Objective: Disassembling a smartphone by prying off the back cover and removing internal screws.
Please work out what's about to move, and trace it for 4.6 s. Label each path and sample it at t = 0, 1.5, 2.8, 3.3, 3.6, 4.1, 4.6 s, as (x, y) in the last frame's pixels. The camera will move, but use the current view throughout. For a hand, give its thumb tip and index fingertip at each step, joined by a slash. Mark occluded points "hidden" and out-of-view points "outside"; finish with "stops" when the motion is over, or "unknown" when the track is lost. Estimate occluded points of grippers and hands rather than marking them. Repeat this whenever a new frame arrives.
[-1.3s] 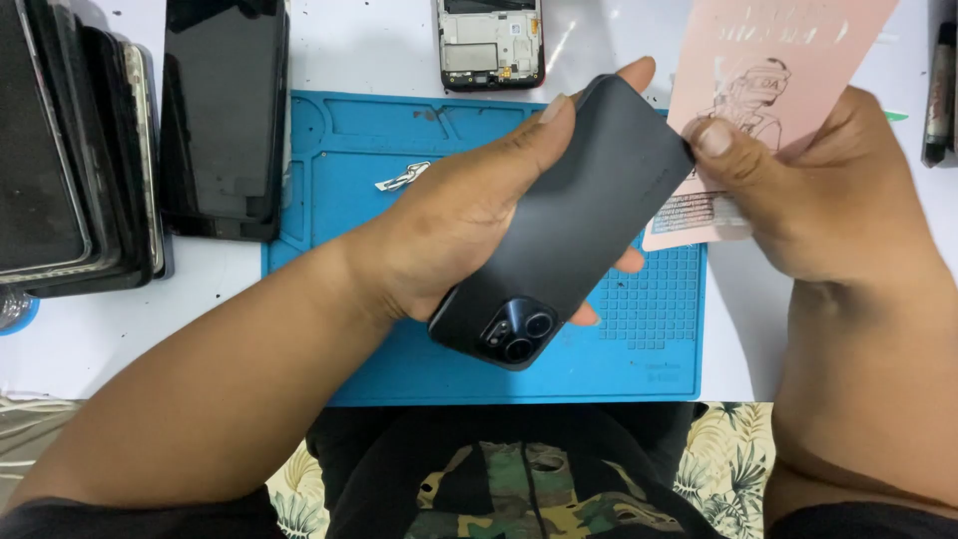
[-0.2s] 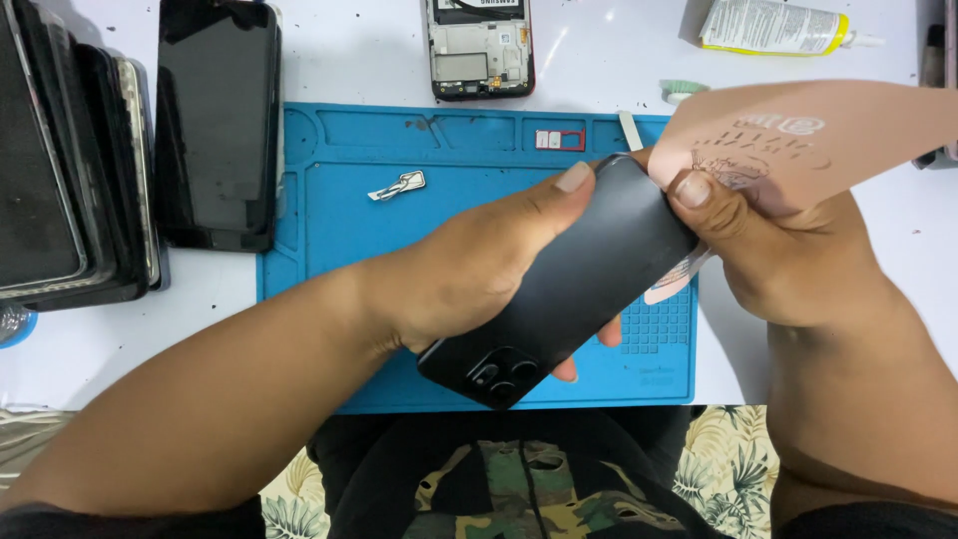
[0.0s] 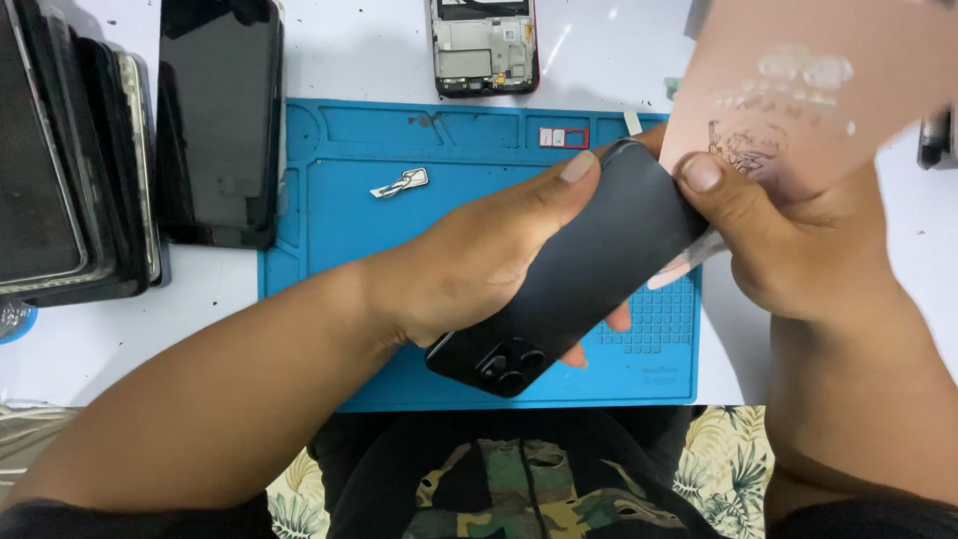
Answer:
black smartphone body: (569, 269) (574, 284) (575, 283) (576, 295) (566, 278) (575, 285) (571, 251)
dark gray phone back cover: (572, 273) (579, 289) (579, 288) (584, 299) (581, 284) (595, 285) (584, 285)
pink plastic card: (793, 112) (787, 117) (797, 131) (797, 143) (803, 151) (815, 149) (833, 206)
left hand: (594, 161)/(664, 191) (615, 182)/(661, 138) (606, 182)/(670, 246) (616, 198)/(666, 273) (611, 193)/(658, 147) (620, 217)/(668, 149) (593, 157)/(646, 200)
right hand: (697, 164)/(655, 153) (673, 185)/(693, 173) (674, 165)/(667, 162) (677, 171)/(656, 187) (664, 208)/(669, 159) (661, 225)/(683, 204) (680, 263)/(717, 230)

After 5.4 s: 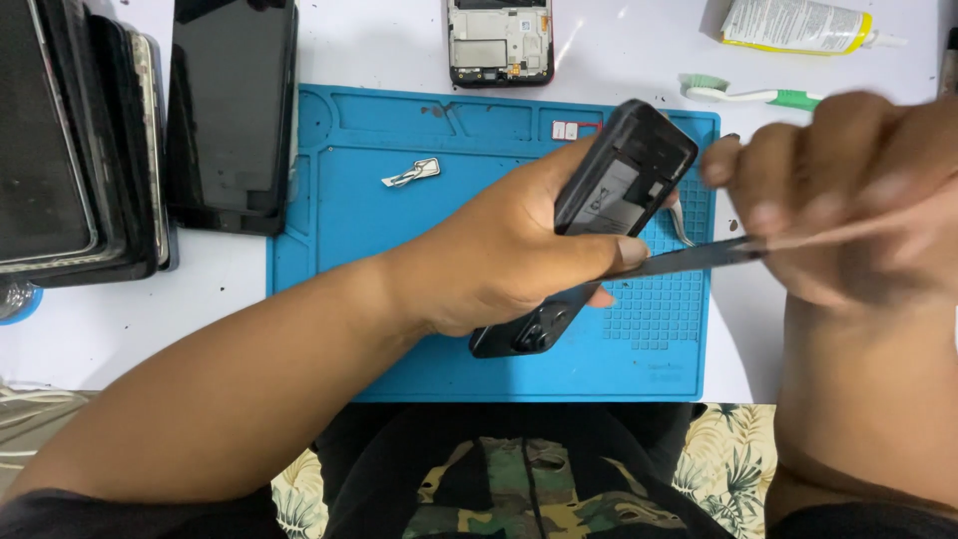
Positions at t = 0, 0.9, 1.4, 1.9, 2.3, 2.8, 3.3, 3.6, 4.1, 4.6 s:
black smartphone body: (584, 228) (601, 209) (504, 142) (520, 150) (546, 154) (544, 147) (544, 137) (510, 152) (475, 129) (464, 118)
dark gray phone back cover: (636, 271) (649, 270) (566, 157) (557, 120) (595, 135) (597, 126) (600, 116) (531, 126) (489, 81) (470, 69)
pink plastic card: (865, 228) (643, 64) (643, 64) (643, 64) (643, 64) (643, 64) (643, 64) (643, 64) (648, 88) (761, 77)
left hand: (640, 247)/(678, 191) (628, 240)/(666, 178) (548, 121)/(548, 91) (605, 186)/(606, 61) (630, 230)/(640, 166) (623, 210)/(630, 185) (615, 210)/(608, 125) (614, 213)/(578, 71) (571, 156)/(522, 7) (557, 143)/outside
right hand: (912, 211)/(875, 230) (679, 115)/(698, 53) (541, 320)/(595, 127) (597, 227)/(634, 105) (628, 247)/(663, 95) (646, 219)/(647, 129) (649, 223)/(628, 136) (639, 226)/(616, 144) (629, 165)/(696, 49) (761, 114)/(812, 72)

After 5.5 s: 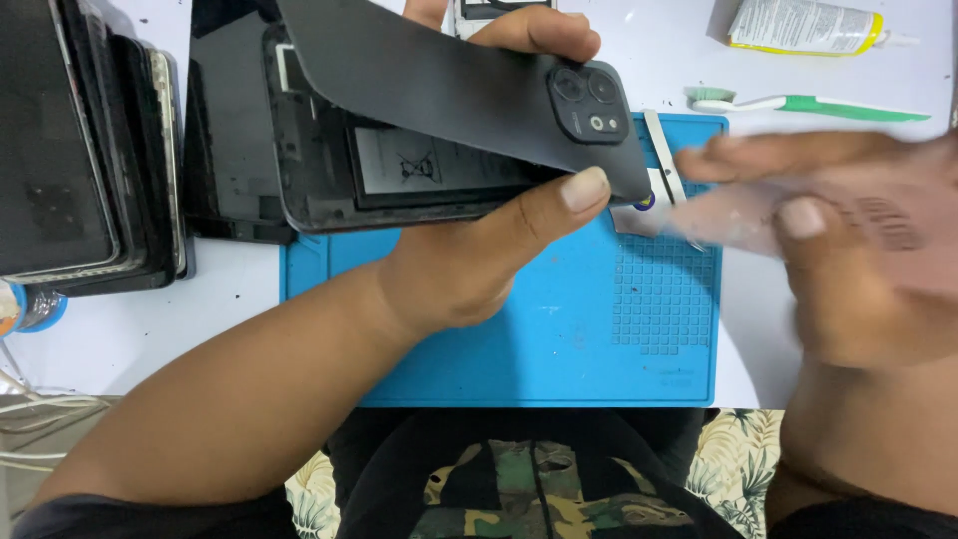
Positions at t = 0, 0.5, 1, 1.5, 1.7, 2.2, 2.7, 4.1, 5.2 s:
black smartphone body: (461, 153) (460, 218) (454, 159) (449, 158) (469, 192) (470, 180) (453, 112) (440, 86) (437, 96)
dark gray phone back cover: (467, 90) (490, 156) (471, 93) (476, 89) (507, 122) (505, 111) (482, 67) (515, 57) (499, 60)
pink plastic card: (838, 225) (653, 264) (614, 235) (642, 238) (634, 275) (620, 262) (742, 206) (639, 311) (639, 311)
flat metal pry tool: (642, 210) (642, 210) (642, 210) (642, 210) (642, 210) (642, 210) (642, 210) (633, 207) (656, 197)
left hand: (588, 168)/(575, 69) (615, 194)/(569, 112) (585, 145)/(462, 37) (588, 156)/(456, 25) (652, 239)/(668, 206) (618, 173)/(524, 74) (531, 104)/(463, 23) (567, 115)/(549, 53) (558, 126)/(481, 23)
right hand: (780, 198)/(726, 149) (639, 201)/(636, 189) (625, 176)/(622, 165) (625, 179)/(634, 158) (638, 203)/(622, 174) (634, 196)/(620, 169) (735, 179)/(697, 117) (631, 251)/(630, 184) (650, 203)/(707, 201)

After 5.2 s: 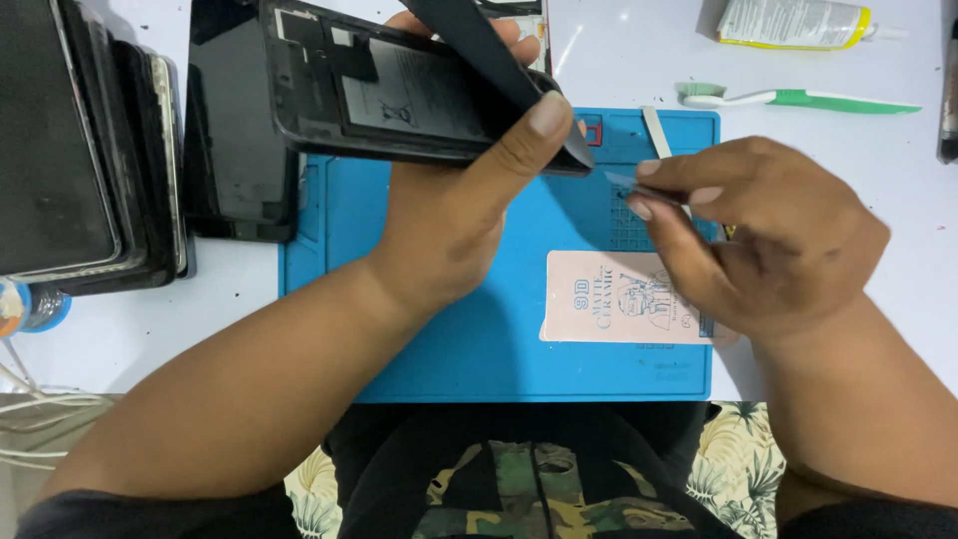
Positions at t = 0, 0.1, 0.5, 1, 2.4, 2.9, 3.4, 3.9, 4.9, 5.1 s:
black smartphone body: (427, 93) (425, 99) (416, 111) (422, 124) (434, 182) (452, 132) (457, 151) (437, 121) (451, 123) (447, 119)
dark gray phone back cover: (486, 57) (484, 58) (474, 60) (475, 52) (474, 92) (504, 62) (464, 99) (453, 74) (519, 79) (520, 78)
flat metal pry tool: (644, 189) (624, 195) (612, 204) (586, 208) (595, 233) (613, 212) (631, 192) (643, 217) (670, 203) (652, 201)
left hand: (545, 120)/(468, 21) (552, 121)/(472, 27) (562, 125)/(467, 31) (574, 142)/(495, 52) (600, 183)/(568, 131) (594, 161)/(563, 151) (588, 162)/(459, 7) (552, 142)/(437, 24) (525, 130)/outside (522, 124)/(481, 3)
right hand: (639, 196)/(691, 191) (626, 204)/(689, 228) (608, 205)/(650, 228) (585, 208)/(603, 207) (604, 186)/(610, 191) (648, 182)/(605, 174) (654, 163)/(628, 159) (640, 203)/(650, 193) (666, 174)/(673, 170) (661, 197)/(653, 170)

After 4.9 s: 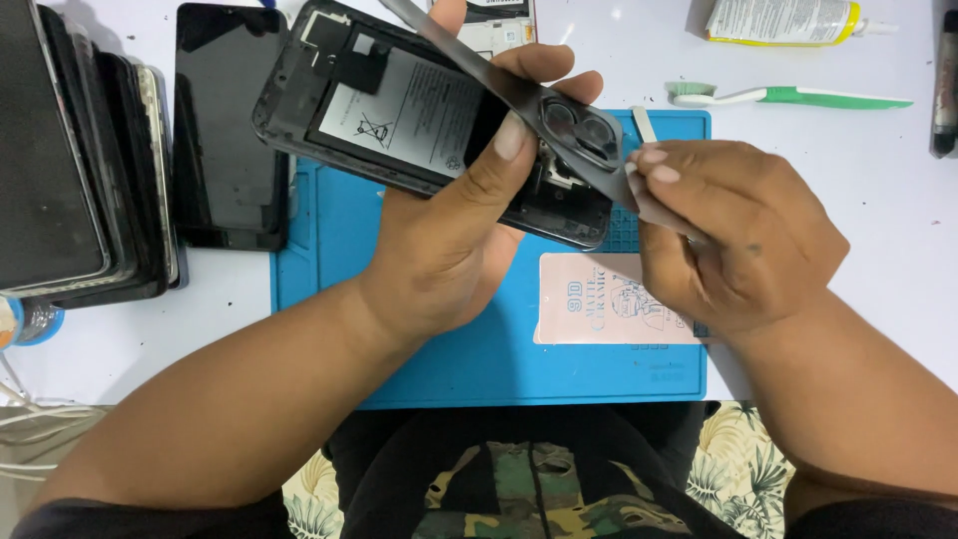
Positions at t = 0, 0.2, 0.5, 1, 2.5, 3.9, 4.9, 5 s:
black smartphone body: (434, 132) (430, 128) (427, 130) (439, 135) (459, 149) (555, 158) (593, 186) (586, 181)
dark gray phone back cover: (501, 87) (501, 86) (498, 87) (507, 87) (552, 92) (707, 119) (722, 171) (735, 166)
flat metal pry tool: (656, 208) (637, 207) (631, 195) (638, 188) hidden hidden hidden hidden
left hand: (508, 138)/(461, 6) (504, 133)/(461, 11) (494, 131)/(461, 20) (470, 110)/(493, 42) (555, 174)/(508, 34) (590, 203)/(601, 203) (607, 229)/(642, 185) (600, 228)/(637, 179)
right hand: (652, 178)/(658, 176) (647, 202)/(638, 175) (659, 175)/(646, 165) (667, 175)/(650, 157) (660, 173)/(650, 154) (792, 158)/(729, 173) (782, 172)/(765, 161) (789, 171)/(781, 166)

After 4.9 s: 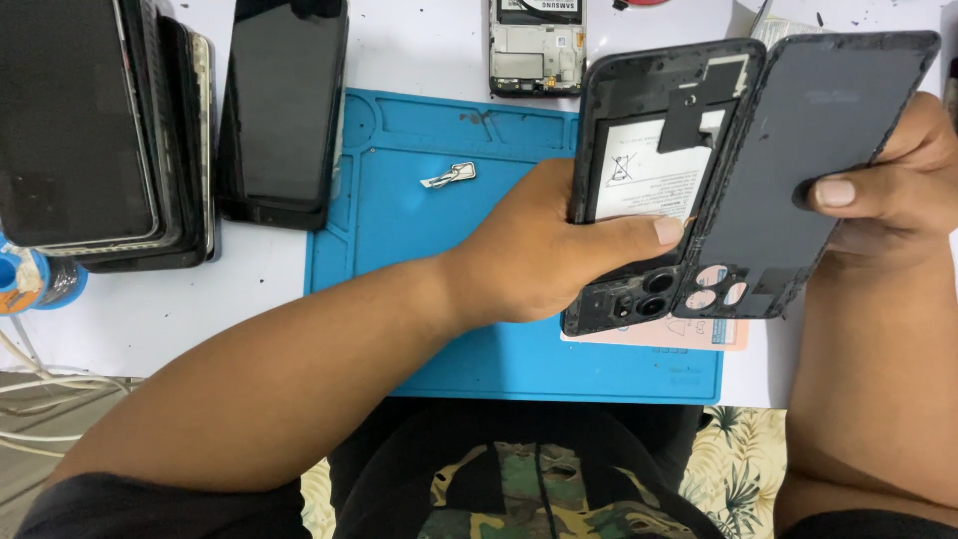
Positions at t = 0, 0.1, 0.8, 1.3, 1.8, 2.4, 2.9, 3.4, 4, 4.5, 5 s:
black smartphone body: (656, 187) (651, 181) (616, 155) (583, 131) (576, 118) (588, 128) (585, 126) (611, 124) (647, 151) (654, 207) (678, 79)
dark gray phone back cover: (801, 177) (811, 173) (867, 152) (722, 180) (657, 225) (648, 301) stops
flat metal pry tool: hidden hidden hidden hidden hidden (688, 208) (655, 228) hidden hidden hidden (570, 247)
left hand: (673, 227)/(699, 190) (668, 225)/(697, 184) (653, 175)/(696, 115) (599, 99)/(653, 70) (485, 42)/(645, 81) (511, 41)/(674, 82) (506, 40)/(666, 103) (519, 45)/(685, 114) (560, 74)/(714, 166) (616, 104)/(718, 238) (540, 26)/(599, 6)
right hand: (824, 189)/(805, 178) (829, 188)/(818, 184) (883, 136)/(857, 72) (724, 187)/(698, 169) (657, 221)/(728, 253) (705, 201)/(660, 200) (641, 265)/(607, 231) (614, 263)/(581, 242) (652, 227)/(664, 255) (815, 162)/(769, 51) (747, 136)/(762, 70)

